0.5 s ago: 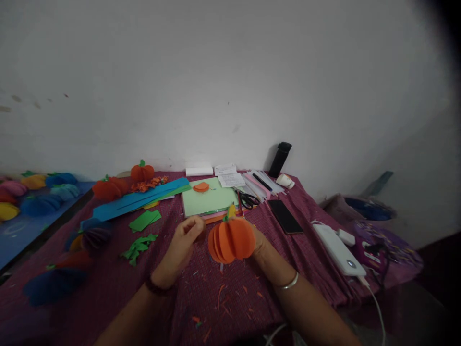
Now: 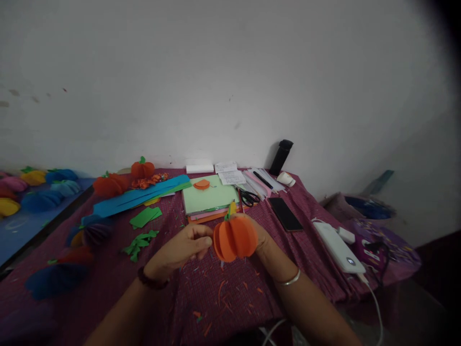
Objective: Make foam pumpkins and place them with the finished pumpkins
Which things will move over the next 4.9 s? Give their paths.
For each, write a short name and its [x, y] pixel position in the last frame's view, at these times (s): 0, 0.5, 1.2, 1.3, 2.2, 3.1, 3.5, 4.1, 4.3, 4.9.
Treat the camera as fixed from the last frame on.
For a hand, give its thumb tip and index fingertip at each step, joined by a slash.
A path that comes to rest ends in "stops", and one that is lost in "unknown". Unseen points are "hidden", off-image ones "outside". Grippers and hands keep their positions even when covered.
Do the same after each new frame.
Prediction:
orange foam pumpkin with green stem: [230, 238] [228, 239] [215, 230] [216, 229] [214, 233] [218, 217] [217, 220] [215, 228] [214, 228] [211, 219]
left hand: [214, 241]/[215, 249] [222, 240]/[224, 239] [210, 229]/[215, 234] [210, 228]/[214, 233] [213, 228]/[214, 232] [207, 222]/[207, 221] [207, 225]/[209, 227] [207, 228]/[210, 234] [208, 227]/[211, 232] [199, 220]/[204, 220]

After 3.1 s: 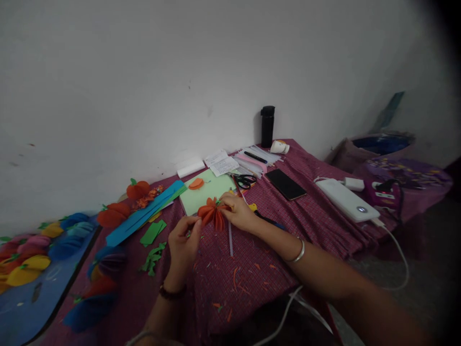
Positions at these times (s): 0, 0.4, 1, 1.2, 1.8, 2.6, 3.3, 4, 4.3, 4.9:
orange foam pumpkin with green stem: [212, 213] [212, 216] [213, 224] [211, 225] [206, 218] [210, 231] [212, 235] [215, 222] [212, 228] [214, 223]
left hand: [201, 222]/[202, 222] [203, 225]/[206, 226] [205, 227]/[210, 231] [205, 226]/[210, 230] [194, 222]/[199, 221] [207, 227]/[206, 233] [208, 228]/[208, 230] [204, 229]/[207, 230] [206, 229]/[210, 234] [205, 226]/[206, 219]
right hand: [220, 209]/[224, 214] [219, 213]/[219, 218] [213, 222]/[215, 227] [212, 222]/[214, 228] [220, 211]/[215, 205] [215, 224]/[214, 225] [212, 229]/[212, 226] [214, 216]/[217, 215] [216, 224]/[213, 224] [215, 219]/[217, 217]

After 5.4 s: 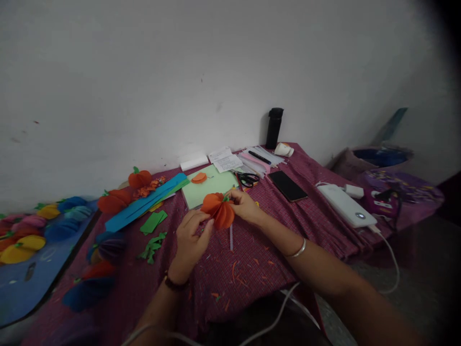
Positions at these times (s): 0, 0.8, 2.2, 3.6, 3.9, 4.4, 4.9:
orange foam pumpkin with green stem: [218, 210] [216, 219] [216, 209] [214, 206] [216, 205] [213, 212] [210, 215]
left hand: [210, 220]/[212, 220] [211, 221]/[214, 227] [204, 217]/[204, 217] [199, 213]/[200, 213] [195, 211]/[195, 208] [206, 217]/[209, 218] [206, 217]/[209, 220]
right hand: [221, 206]/[226, 205] [220, 218]/[217, 220] [222, 206]/[222, 206] [223, 205]/[223, 207] [227, 204]/[224, 206] [221, 209]/[219, 213] [220, 208]/[219, 210]

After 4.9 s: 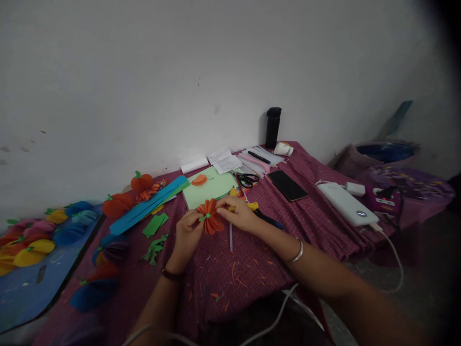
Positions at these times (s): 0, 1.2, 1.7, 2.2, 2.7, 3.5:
right hand: [218, 209]/[218, 211] [216, 222]/[211, 197] [218, 224]/[211, 198] [216, 229]/[208, 201] [218, 216]/[211, 202] [219, 219]/[216, 220]

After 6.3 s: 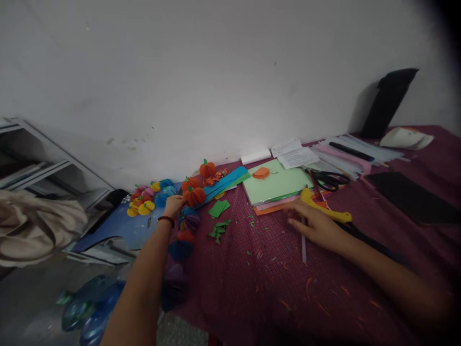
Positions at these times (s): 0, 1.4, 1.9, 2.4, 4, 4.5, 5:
purple, blue and yellow foam pumpkin: [189, 220] [189, 220] [189, 220] [189, 220] hidden hidden [216, 198]
left hand: [189, 197]/[187, 196] [277, 216]/[276, 217] [265, 209]/[267, 212] [267, 212]/[268, 211] unknown

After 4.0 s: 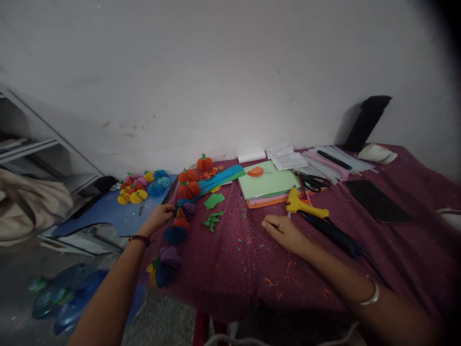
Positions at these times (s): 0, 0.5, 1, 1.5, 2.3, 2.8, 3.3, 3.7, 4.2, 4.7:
purple, blue and yellow foam pumpkin: hidden hidden [215, 188] [248, 206] [252, 205] [252, 205] [250, 202] [252, 204] [253, 205] [257, 207]
right hand: [263, 223]/[274, 233] [264, 221]/[275, 230] [265, 221]/[267, 227] [272, 200]/[270, 200] [266, 210]/[263, 213] [267, 211]/[266, 216] [272, 210]/[266, 207] [272, 208]/[267, 208] [270, 207]/[265, 206] [269, 211]/[265, 214]

